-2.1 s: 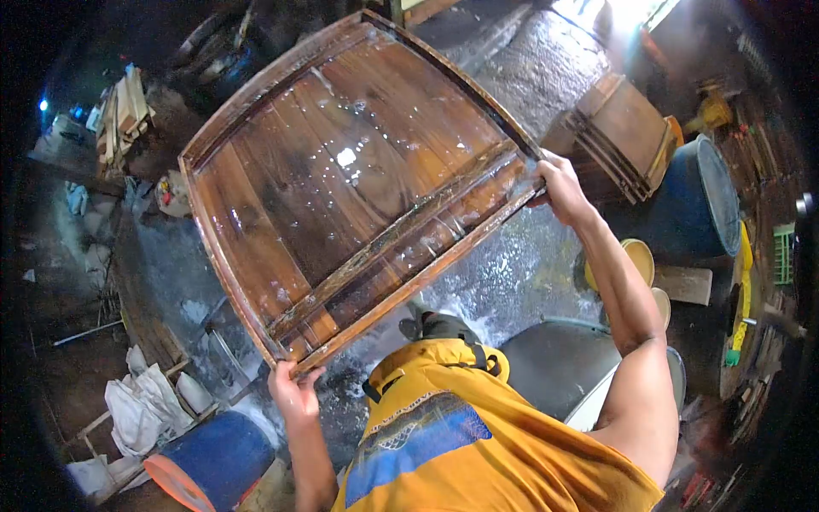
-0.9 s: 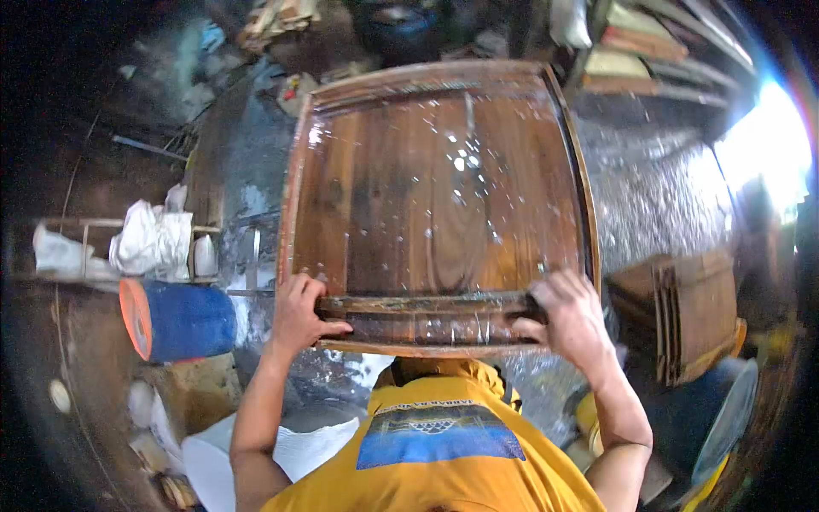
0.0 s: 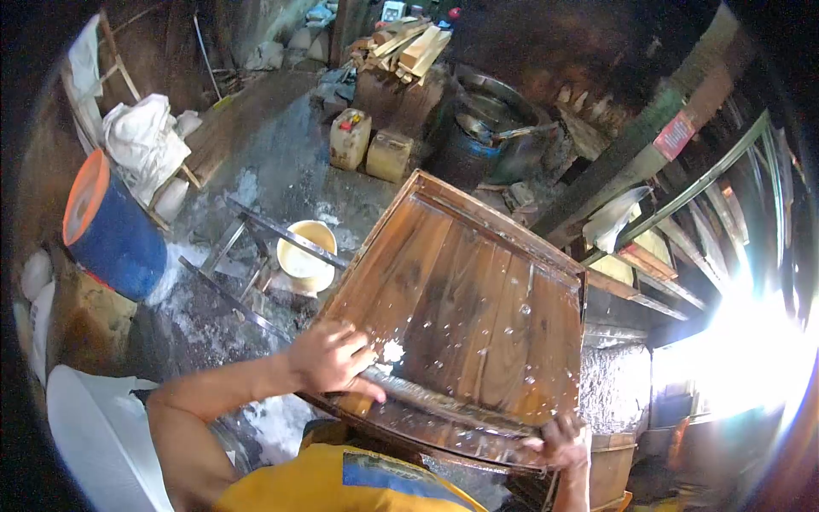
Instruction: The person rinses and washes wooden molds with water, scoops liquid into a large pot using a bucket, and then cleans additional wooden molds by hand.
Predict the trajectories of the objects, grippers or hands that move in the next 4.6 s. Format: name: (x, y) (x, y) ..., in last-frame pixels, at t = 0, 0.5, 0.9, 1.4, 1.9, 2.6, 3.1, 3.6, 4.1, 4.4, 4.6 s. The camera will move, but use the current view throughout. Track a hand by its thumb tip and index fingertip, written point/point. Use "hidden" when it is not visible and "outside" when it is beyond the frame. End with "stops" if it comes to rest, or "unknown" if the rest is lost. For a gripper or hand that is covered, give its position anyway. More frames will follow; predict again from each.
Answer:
square wooden mold tray: (461, 320) (424, 332) (404, 388) outside outside stops
left hand: (380, 399)/(354, 360) (375, 400)/(357, 362) (386, 393)/(364, 358) outside outside outside outside outside outside outside outside
right hand: (522, 441)/(550, 435) (507, 441)/(531, 427) (517, 430)/(529, 423) (482, 482)/(482, 469) outside outside outside outside unknown

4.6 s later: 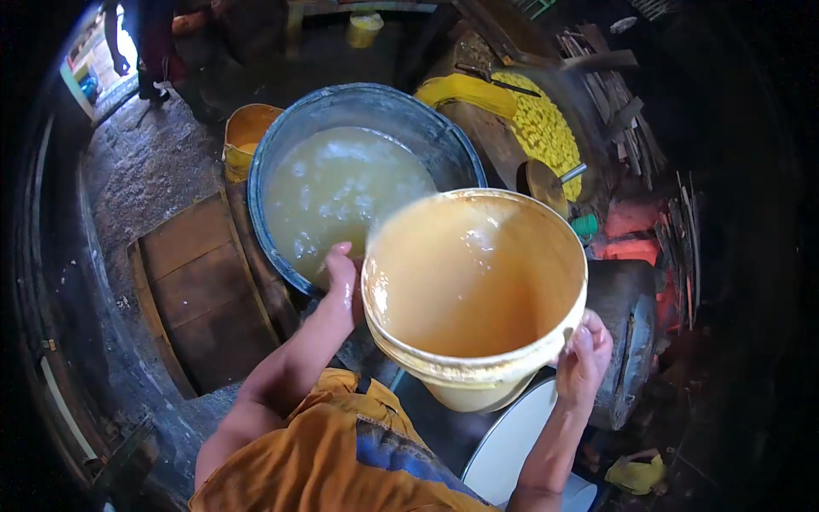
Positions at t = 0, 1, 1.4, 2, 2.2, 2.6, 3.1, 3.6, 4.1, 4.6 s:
stained yellow plastic bucket: (475, 292) (441, 281) (442, 281) (443, 275) (442, 272) (450, 280) (498, 360) (562, 467) (547, 506) (535, 498)
left hand: (352, 240)/(395, 249) (329, 240)/(362, 238) (333, 239)/(365, 240) (350, 246)/(366, 249) (348, 241)/(363, 244) (351, 243)/(363, 247) (444, 312)/(450, 311) (618, 443)/(616, 425) outside outside
right hand: (581, 327)/(573, 318) (514, 252)/(533, 265) (513, 248)/(522, 249) (513, 245)/(524, 239) (512, 249)/(526, 246) (523, 285)/(544, 289) (568, 417)/(564, 410) (547, 492)/(540, 479) outside/(510, 502) (479, 505)/(491, 493)

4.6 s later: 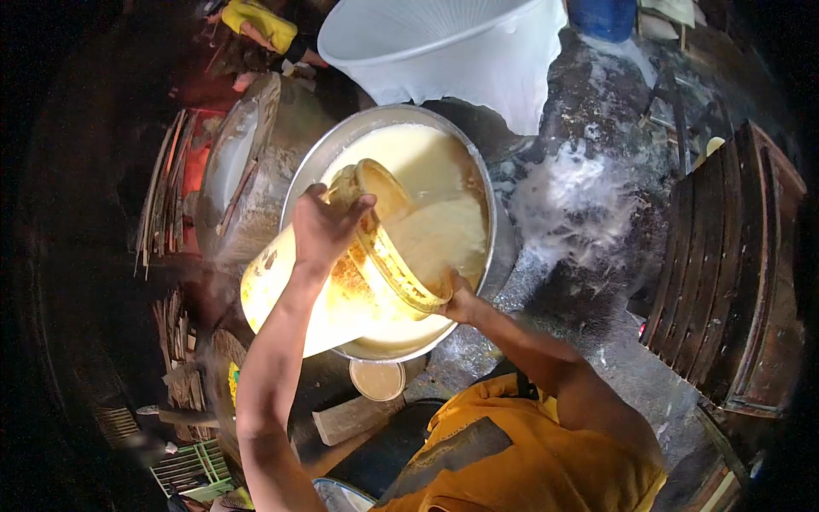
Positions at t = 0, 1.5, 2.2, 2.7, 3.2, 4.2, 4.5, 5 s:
stained yellow plastic bucket: (352, 266) (455, 387) (550, 295) (548, 283) stops
pale yellow plastic bucket: (377, 378) (377, 378) (377, 378) (377, 378) (373, 376) (420, 382) (441, 379) (450, 379)
left hand: (368, 201)/(343, 200) (422, 418)/(412, 415) (513, 337)/(502, 328) (427, 375)/(430, 369) (394, 390)/(394, 389) (449, 387)/(445, 386) (470, 385)/(466, 384) (454, 411)/(461, 416)
right hand: (446, 264)/(420, 271) (394, 331)/(398, 315) (442, 298)/(448, 285) (445, 301)/(445, 282) (424, 309)/(431, 299) (416, 323)/(417, 312) (414, 333)/(409, 317) (460, 383)/(453, 373)

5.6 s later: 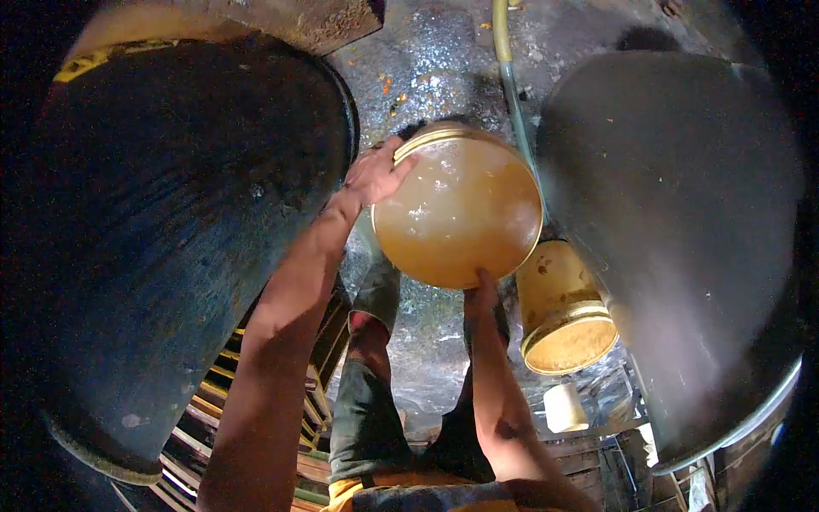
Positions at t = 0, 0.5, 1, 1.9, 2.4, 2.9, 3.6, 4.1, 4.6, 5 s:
pale yellow plastic bucket: (457, 207) (455, 210) (453, 263) outside hidden hidden hidden hidden hidden hidden
left hand: (417, 158)/(401, 151) (415, 162)/(402, 161) (386, 244)/(382, 240) outside unknown
right hand: (480, 268)/(484, 258) (486, 271)/(486, 256) (506, 297)/(504, 283) unknown

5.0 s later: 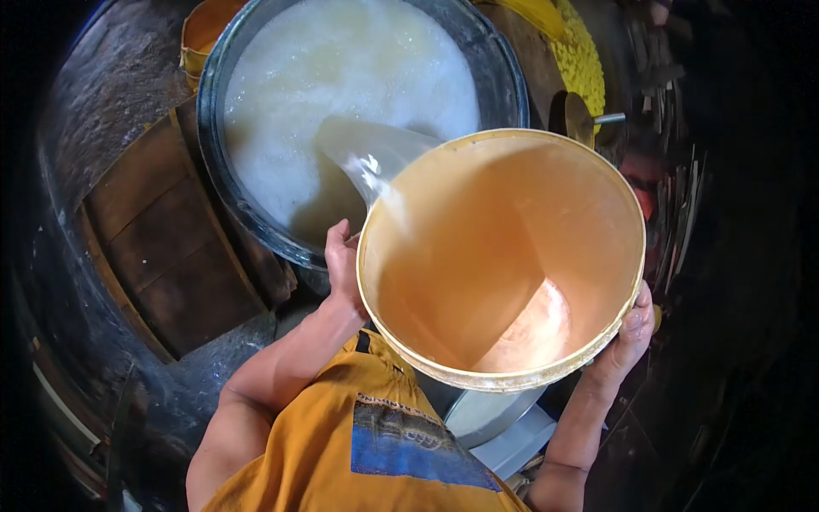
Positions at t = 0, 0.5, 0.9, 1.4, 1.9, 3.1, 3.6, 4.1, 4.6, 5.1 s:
pale yellow plastic bucket: (500, 260) (501, 261) (499, 257) (506, 265) (515, 306) (525, 451) (502, 436) (525, 445) (542, 434) (450, 342)
left hand: (349, 219)/(402, 219) (350, 212)/(405, 212) (354, 212)/(394, 210) (378, 211)/(413, 212) (370, 224)/(425, 232) (551, 486)/(559, 479) (508, 480)/(516, 476) (502, 486)/(513, 483) (569, 475)/(573, 468) (459, 334)/(453, 323)
right hand: (633, 314)/(623, 282) (635, 302)/(618, 274) (635, 289)/(614, 273) (633, 319)/(621, 287) (599, 391)/(598, 360) (485, 459)/(488, 451) (452, 431)/(458, 422) (474, 438)/(485, 433) (498, 430)/(505, 418) (463, 415)/(463, 416)

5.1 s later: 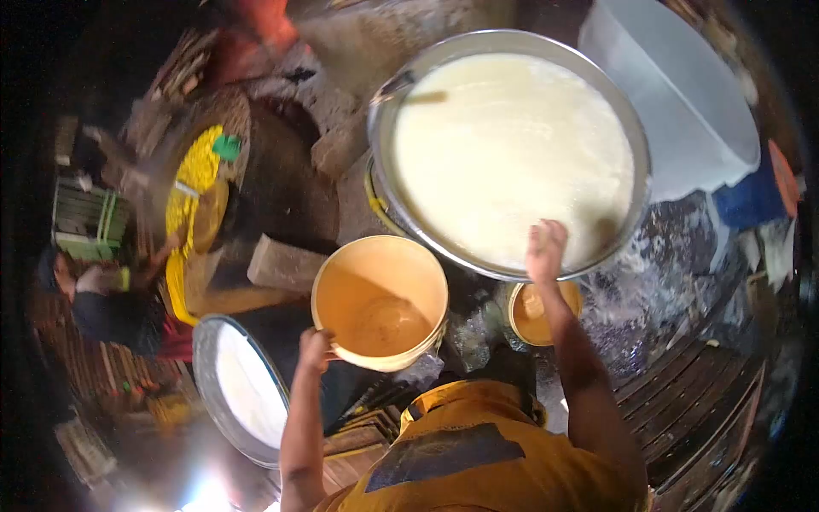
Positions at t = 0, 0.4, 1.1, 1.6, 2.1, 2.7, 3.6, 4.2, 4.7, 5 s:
stained yellow plastic bucket: (543, 311) (543, 311) (543, 311) (543, 311) (543, 311) (534, 302) (394, 304) (388, 305) stops
pale yellow plastic bucket: (380, 303) (379, 296) (354, 256) stops
left hand: (330, 333)/(334, 328) (391, 320)/(387, 329) (371, 282)/(372, 279) (371, 278)/(377, 279) (492, 325)/(489, 312) (518, 327)/(511, 316) (410, 331)/(409, 326) (396, 336)/(400, 331) (394, 352)/(397, 353) (414, 416)/(415, 418)
right hand: (535, 230)/(543, 223) (521, 236)/(530, 234) (529, 238)/(532, 240) (527, 238)/(534, 240) (532, 241)/(540, 240) (558, 252)/(570, 230) (556, 241)/(562, 230) (543, 239)/(549, 231) (530, 260)/(540, 252) (534, 409)/(539, 399)

